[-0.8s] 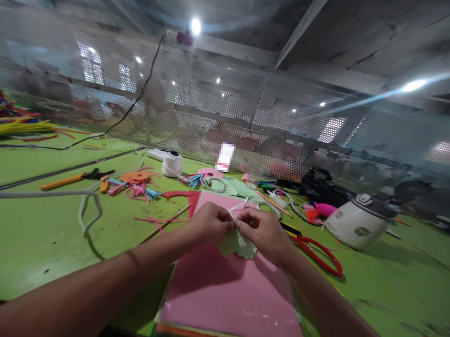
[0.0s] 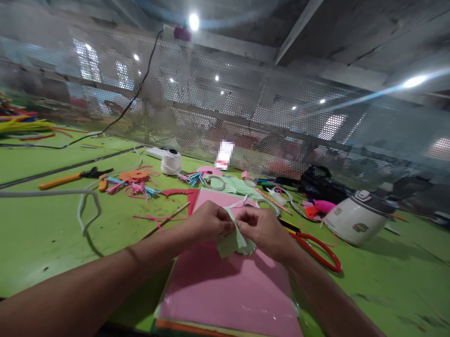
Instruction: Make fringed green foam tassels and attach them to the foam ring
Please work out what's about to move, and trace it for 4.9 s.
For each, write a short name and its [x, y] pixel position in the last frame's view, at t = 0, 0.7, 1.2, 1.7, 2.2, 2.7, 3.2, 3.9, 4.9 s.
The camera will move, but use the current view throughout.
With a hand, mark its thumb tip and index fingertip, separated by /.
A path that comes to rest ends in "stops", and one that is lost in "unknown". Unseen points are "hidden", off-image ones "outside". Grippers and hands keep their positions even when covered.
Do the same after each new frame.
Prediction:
fringed light green foam strip: [230, 241] [229, 243] [230, 245] [228, 241] [232, 243] [230, 245] [229, 242] [232, 242] [219, 208]
left hand: [233, 227]/[229, 233] [234, 230]/[228, 235] [233, 230]/[227, 236] [233, 228]/[229, 232] [231, 227]/[230, 236] [228, 233]/[233, 235] [230, 227]/[229, 236] [231, 227]/[230, 236] [220, 196]/[217, 195]
right hand: [238, 225]/[238, 231] [239, 229]/[238, 233] [237, 230]/[238, 233] [239, 222]/[237, 223] [237, 226]/[236, 230] [239, 226]/[237, 232] [237, 224]/[235, 230] [240, 223]/[238, 230] [248, 208]/[250, 217]

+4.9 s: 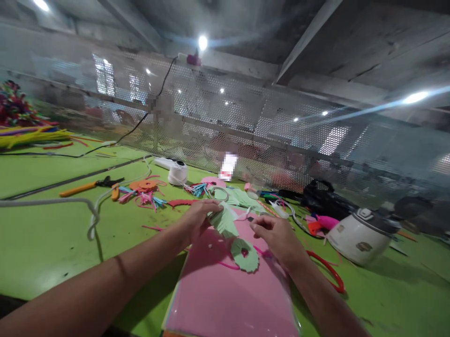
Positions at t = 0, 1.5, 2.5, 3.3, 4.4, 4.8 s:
fringed light green foam strip: [224, 222] [225, 222] [236, 236] [241, 240] [272, 224] [274, 224]
left hand: [225, 210]/[222, 209] [231, 211]/[226, 212] [241, 226]/[237, 229] [233, 217]/[233, 225] unknown

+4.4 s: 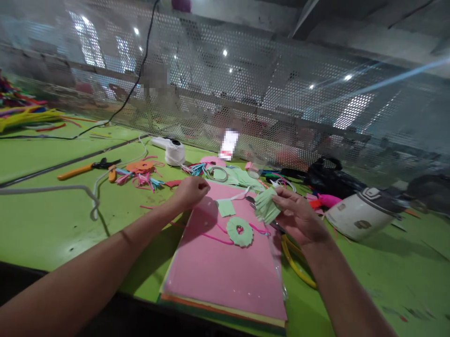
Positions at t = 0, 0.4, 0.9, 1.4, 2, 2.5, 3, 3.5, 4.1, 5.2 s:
fringed light green foam strip: [266, 205] [269, 206] [252, 214] [260, 213] [270, 207] [266, 209] [269, 208] [269, 207] [271, 205] [271, 203]
right hand: [273, 197]/[273, 196] [275, 199]/[274, 196] [260, 205]/[259, 204] [266, 205]/[265, 203] [277, 198]/[276, 198] [274, 200]/[272, 201] [277, 200]/[275, 200] [277, 198]/[274, 199] [280, 197]/[277, 196] [279, 195]/[276, 195]

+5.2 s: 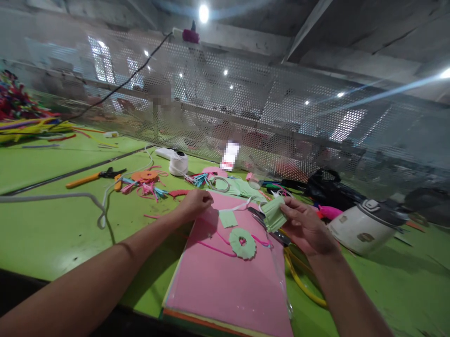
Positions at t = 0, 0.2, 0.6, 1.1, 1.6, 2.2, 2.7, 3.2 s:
fringed light green foam strip: [274, 214] [271, 215] [275, 208] [269, 214] [239, 232] [235, 233] [223, 237] [215, 245]
left hand: [211, 202]/[214, 204] [207, 194]/[209, 196] [203, 184]/[205, 184] [218, 215]/[222, 216] [213, 231]/[214, 235] [210, 230]/[220, 229] [211, 225]/[214, 230] [222, 224]/[216, 229]
right hand: [281, 206]/[278, 206] [278, 207]/[276, 207] [282, 202]/[282, 201] [276, 207]/[276, 206] [246, 222]/[244, 222] [243, 224]/[242, 225] [228, 228]/[229, 228] [220, 236]/[222, 237]

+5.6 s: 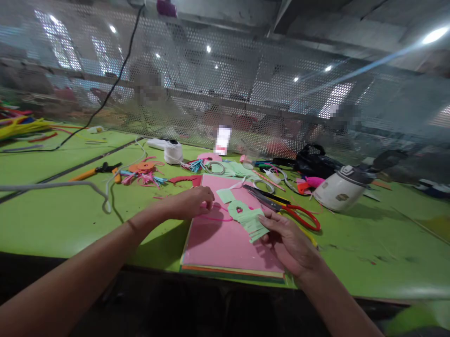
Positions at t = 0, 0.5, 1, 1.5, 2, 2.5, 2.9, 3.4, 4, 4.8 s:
fringed light green foam strip: hidden [241, 243] [221, 240] [217, 234] [216, 237] [219, 233] [208, 203] [212, 214] [204, 211] [212, 215]

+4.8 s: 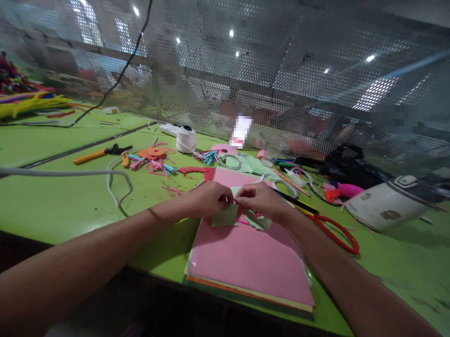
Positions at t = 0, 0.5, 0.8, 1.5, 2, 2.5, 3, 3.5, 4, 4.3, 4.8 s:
right hand: [237, 200]/[237, 205] [238, 201]/[237, 205] [239, 201]/[237, 206] [239, 200]/[238, 206] [249, 209]/[243, 210] [240, 201]/[241, 210] [242, 209]/[241, 215] [242, 210]/[241, 214] [242, 208]/[244, 216] [243, 209]/[242, 216] [242, 211]/[237, 215]

